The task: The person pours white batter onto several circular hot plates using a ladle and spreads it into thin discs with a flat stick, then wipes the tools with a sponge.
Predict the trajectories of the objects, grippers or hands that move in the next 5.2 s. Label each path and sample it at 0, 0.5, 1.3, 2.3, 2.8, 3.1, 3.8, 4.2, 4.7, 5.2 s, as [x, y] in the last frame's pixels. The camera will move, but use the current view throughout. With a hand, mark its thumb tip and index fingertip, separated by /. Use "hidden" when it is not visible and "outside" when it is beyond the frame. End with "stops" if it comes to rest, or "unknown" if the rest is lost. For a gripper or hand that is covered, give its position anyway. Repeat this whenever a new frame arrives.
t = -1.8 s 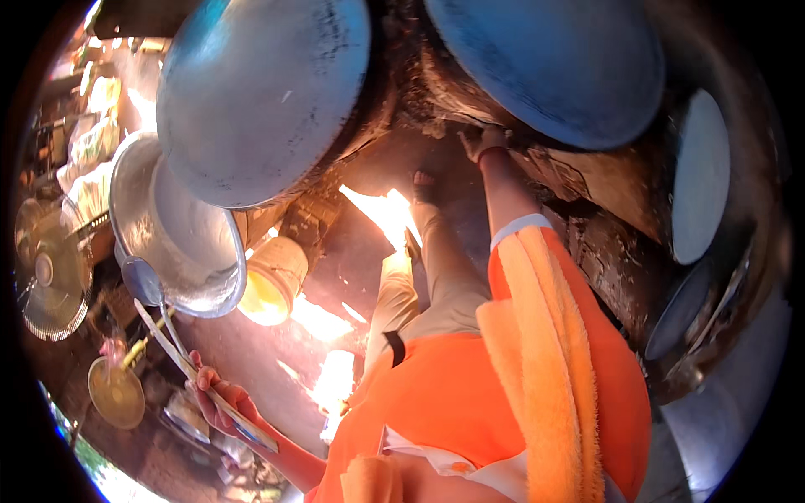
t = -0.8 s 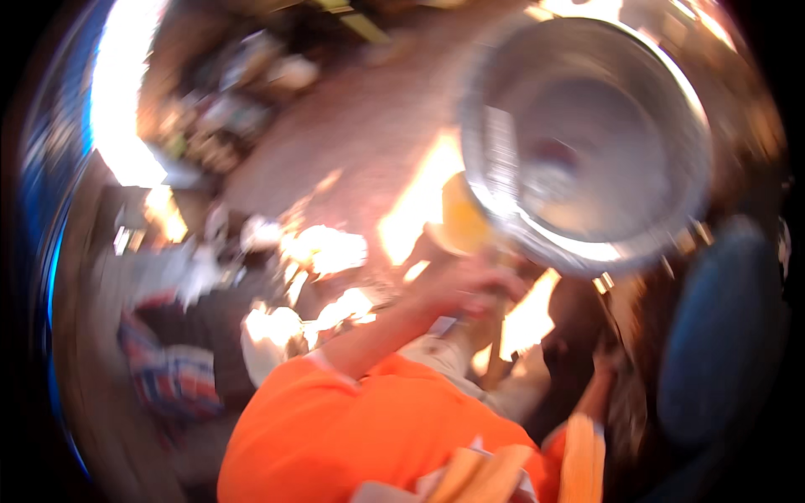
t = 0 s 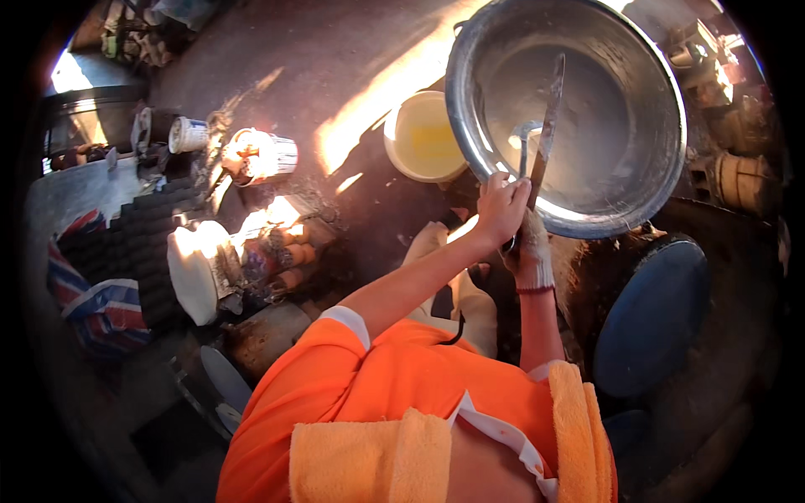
metal ladle with blue handle: [522, 170] [542, 189] [558, 195] [541, 204] [537, 212] [533, 212] [556, 233] [617, 238] [580, 226] [561, 219]
long flat spreading stick: [543, 151] [559, 176] [570, 173] [554, 187] [551, 188] [544, 188] [574, 216] [644, 225] [598, 206] hidden
yellow plastic scraper: [429, 140] [429, 140] [426, 80] [497, 83] [514, 75] [633, 122] [589, 67] [603, 162] [557, 121] [506, 89]
left hand: [526, 187]/[524, 184] [442, 168]/[450, 142] [416, 104]/[424, 90] [493, 86]/[489, 90] [509, 78]/[506, 79] [614, 120]/[616, 122] [581, 69]/[581, 71] [584, 153]/[591, 156] [544, 111]/[542, 112] [497, 77]/[503, 86]
right hand: [529, 205]/[517, 201] [534, 226]/[529, 234] [497, 186]/[497, 188] [521, 232]/[521, 229] [512, 239]/[514, 231] [517, 232]/[514, 229] [550, 274]/[534, 265] [593, 284]/[582, 267] [568, 266]/[558, 253] [564, 248]/[558, 255]

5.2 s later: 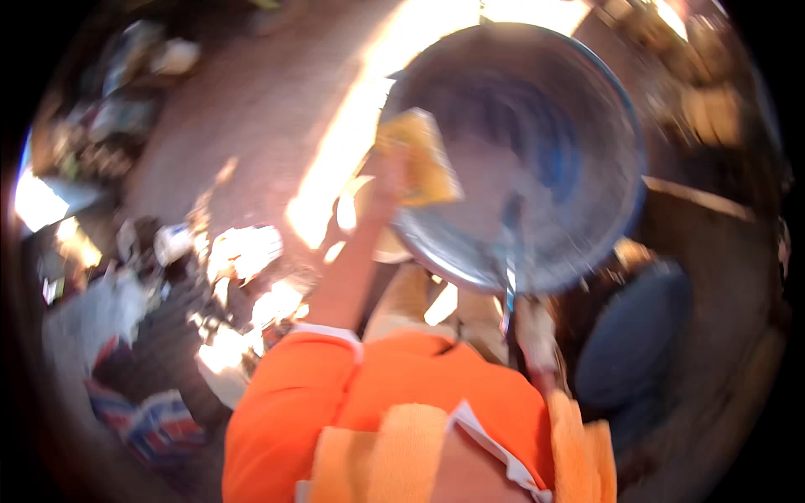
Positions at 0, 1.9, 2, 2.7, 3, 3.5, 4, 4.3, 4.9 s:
metal ladle with blue handle: [511, 270] [491, 270] [487, 272] [473, 160] [428, 209] [494, 239] [518, 294] [695, 417] [542, 222]
long flat spreading stick: hidden [512, 230] [502, 240] [544, 254] [542, 244] [537, 263] [604, 330] hidden [619, 345]
left hand: [409, 147]/[419, 150] [504, 274]/[511, 279] [498, 271]/[503, 275] [453, 192]/[451, 186] [417, 233]/[417, 228] [488, 246]/[486, 252] [482, 293]/[494, 320] [651, 412]/[635, 400] [530, 231]/[532, 249]
right hand: [517, 302]/[515, 303] [495, 302]/[501, 280] [492, 306]/[495, 288] [520, 329]/[525, 311] [521, 327]/[529, 311] [517, 326]/[533, 307] [555, 387]/[582, 371] [609, 467]/[647, 468] [551, 371]/[560, 364]

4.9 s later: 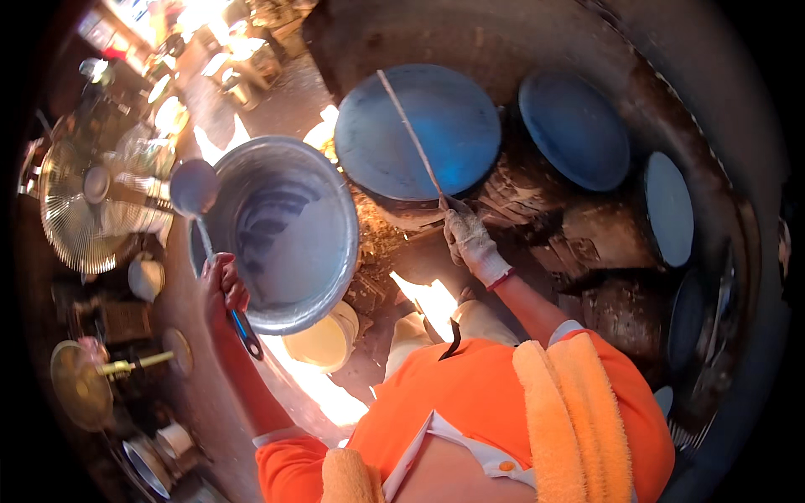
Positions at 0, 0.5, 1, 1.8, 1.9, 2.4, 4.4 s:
metal ladle with blue handle: [209, 251] [420, 135] [417, 105] [398, 117] [394, 124] [343, 165] [265, 222]
long flat spreading stick: [418, 145] [461, 145] [482, 127] [478, 116] [464, 112] [458, 103] [386, 188]
left hand: [217, 257]/[230, 256] [423, 145]/[423, 141] [406, 129]/[408, 105] [396, 143]/[388, 122] [393, 150]/[385, 128] [349, 190]/[344, 174] [288, 260]/[279, 235]
right hand: [446, 219]/[442, 209] [465, 207]/[462, 199] [479, 189]/[488, 172] [483, 166]/[488, 152] [480, 162]/[485, 158] [478, 150]/[481, 138] [381, 236]/[372, 231]

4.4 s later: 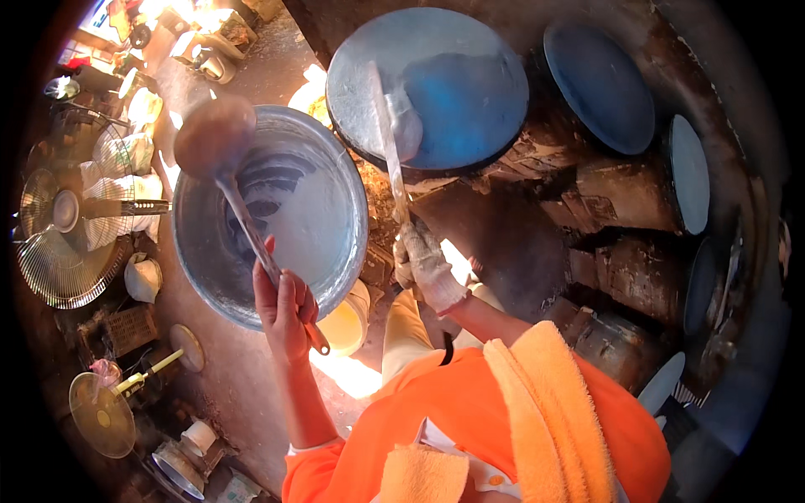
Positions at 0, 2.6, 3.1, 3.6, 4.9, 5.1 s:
metal ladle with blue handle: [249, 229] hidden [399, 201] [412, 155] [381, 131] [373, 73]
long flat spreading stick: [391, 157] [455, 158] [507, 105] [459, 63] [444, 87] [461, 94]
right hand: [392, 216]/[380, 209] [522, 193]/[517, 205] [556, 145]/[550, 158] [513, 118]/[512, 105] [502, 126]/[490, 110] [521, 144]/[506, 125]

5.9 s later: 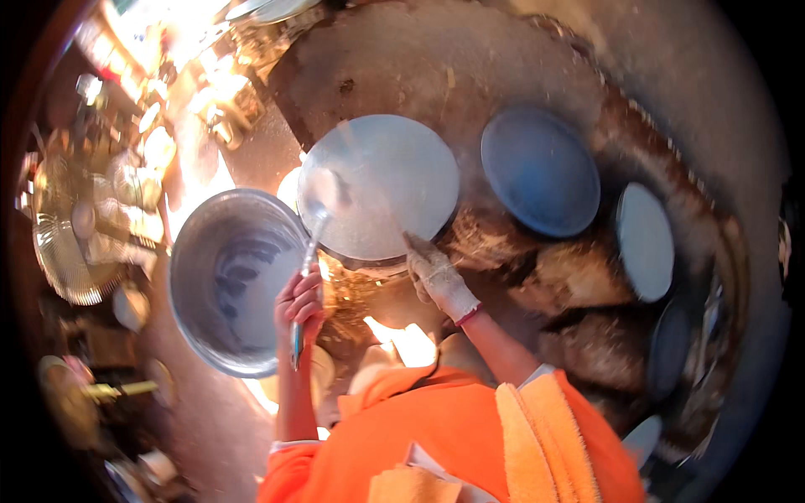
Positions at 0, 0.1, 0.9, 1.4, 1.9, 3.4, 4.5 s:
metal ladle with blue handle: [309, 258] [295, 257] [296, 300] [212, 287] [172, 295] [550, 161] [505, 146]
long flat spreading stick: [384, 201] [383, 184] [360, 271] [386, 292] [396, 241] [580, 211] [560, 171]
left hand: [302, 275]/[316, 272] [285, 280]/[301, 274] [296, 301]/[301, 304] [209, 294]/[216, 294] [167, 302]/[180, 302] [536, 175]/[539, 158] [504, 157]/[512, 158]
right hand: [412, 264]/[407, 242] [428, 250]/[419, 229] [404, 315]/[401, 290] [433, 356]/[428, 332] [437, 319]/[438, 291] [565, 259]/[572, 250] [562, 225]/[567, 210]

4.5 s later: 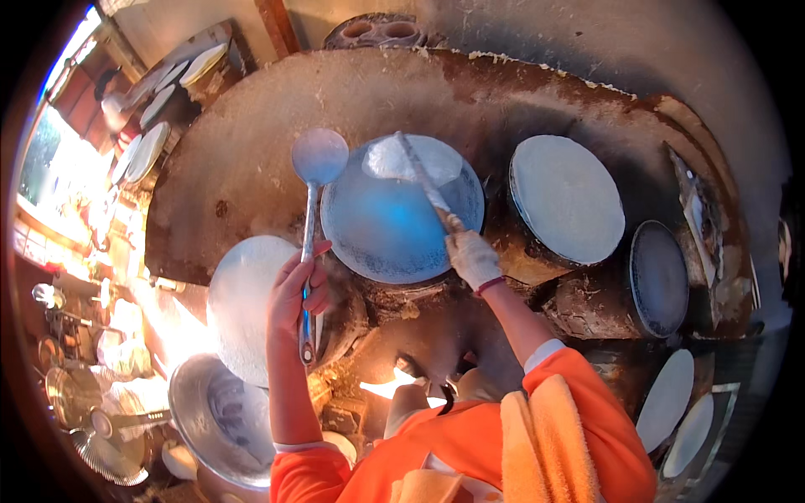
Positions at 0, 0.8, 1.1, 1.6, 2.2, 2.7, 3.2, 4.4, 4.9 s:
metal ladle with blue handle: [309, 245] [311, 227] [330, 190] [319, 302] [306, 307] [253, 359] [271, 386] [347, 334] [372, 322]
long flat spreading stick: [428, 186] [390, 199] [380, 209] [388, 223] [372, 262] [351, 267] [347, 280] [458, 238] [465, 237]
left hand: [311, 260]/[327, 248] [313, 237]/[323, 238] [337, 202]/[336, 201] [326, 329]/[313, 311] [317, 356]/[320, 336] [269, 394]/[270, 375] [286, 419]/[285, 399] [362, 356]/[359, 342] [383, 339]/[383, 326]
right hand: [458, 241]/[458, 219] [442, 233]/[439, 224] [436, 244]/[432, 231] [438, 259]/[432, 244] [413, 310]/[408, 292] [346, 319]/[343, 314] [355, 330]/[351, 343] [495, 284]/[490, 296] [503, 283]/[501, 289]

